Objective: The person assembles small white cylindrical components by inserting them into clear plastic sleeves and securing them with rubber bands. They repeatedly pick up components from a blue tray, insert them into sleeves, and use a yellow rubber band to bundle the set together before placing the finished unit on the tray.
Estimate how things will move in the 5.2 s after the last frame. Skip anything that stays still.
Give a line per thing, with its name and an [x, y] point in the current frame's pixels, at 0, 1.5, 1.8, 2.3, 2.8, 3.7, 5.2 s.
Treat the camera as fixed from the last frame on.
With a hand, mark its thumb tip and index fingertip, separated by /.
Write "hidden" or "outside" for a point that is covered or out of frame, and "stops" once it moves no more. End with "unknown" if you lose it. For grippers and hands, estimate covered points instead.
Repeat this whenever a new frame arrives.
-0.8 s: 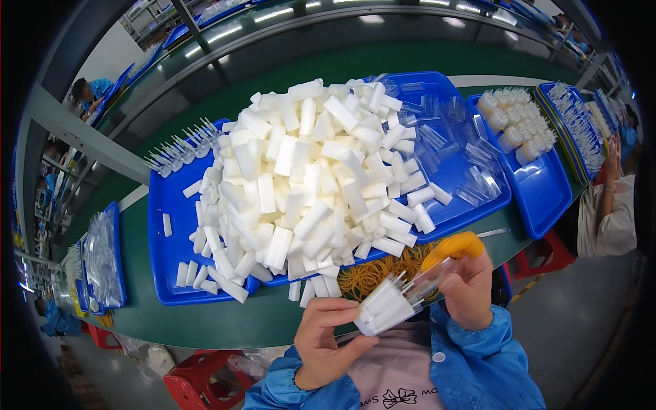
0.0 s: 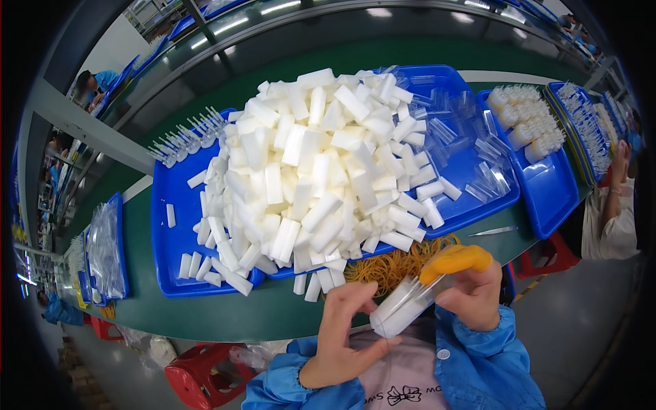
white foam and plastic bundle: [400, 310] [267, 343] [306, 341] [307, 336] [308, 329] [346, 323] [368, 323]
yellow rubber band: hidden hidden [352, 306] [348, 341] [357, 346] [346, 339] [364, 330]
metal tweezers: [492, 232] [492, 232] [492, 232] [492, 232] [492, 232] [490, 231] [437, 275]
left hand: [399, 344]/[375, 281] [305, 344]/[277, 308] [338, 350]/[308, 301] [381, 347]/[377, 317] [328, 353]/[317, 314] [370, 348]/[355, 294] [392, 336]/[375, 285]
right hand: [433, 302]/[437, 266] [359, 316]/[361, 305] [362, 316]/[365, 305] [365, 359]/[361, 347] [409, 363]/[398, 353] [501, 239]/[503, 228] [412, 290]/[400, 298]

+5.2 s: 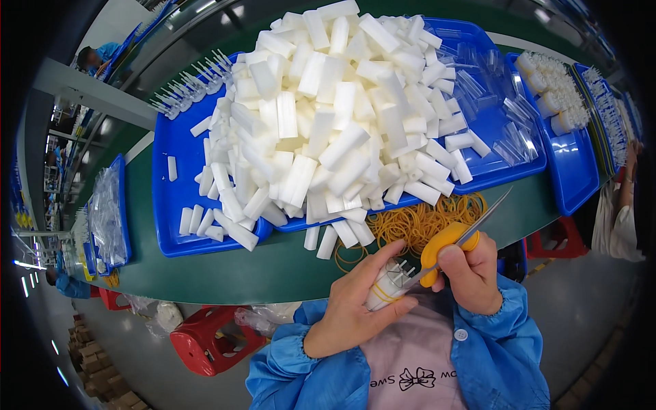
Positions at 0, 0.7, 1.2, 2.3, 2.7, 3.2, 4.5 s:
white foam and plastic bundle: [387, 286] [390, 287] [382, 293] [385, 293] [382, 300] [390, 303] [381, 286]
yellow rubber band: [382, 293] [384, 293] [380, 300] [382, 299] [382, 307] [388, 310] [382, 289]
metal tweezers: [463, 237] [459, 238] [464, 234] [441, 239] [467, 230] [440, 239] [538, 189]
left hand: [413, 303]/[398, 242] [414, 304]/[397, 243] [388, 308]/[401, 263] [390, 299]/[399, 268] [375, 294]/[400, 268] [373, 284]/[407, 271] [353, 260]/[407, 255]
right hand: [442, 249]/[427, 258] [441, 250]/[426, 256] [454, 236]/[436, 245] [419, 262]/[408, 261] [451, 237]/[435, 244] [425, 256]/[415, 269] [544, 191]/[550, 191]

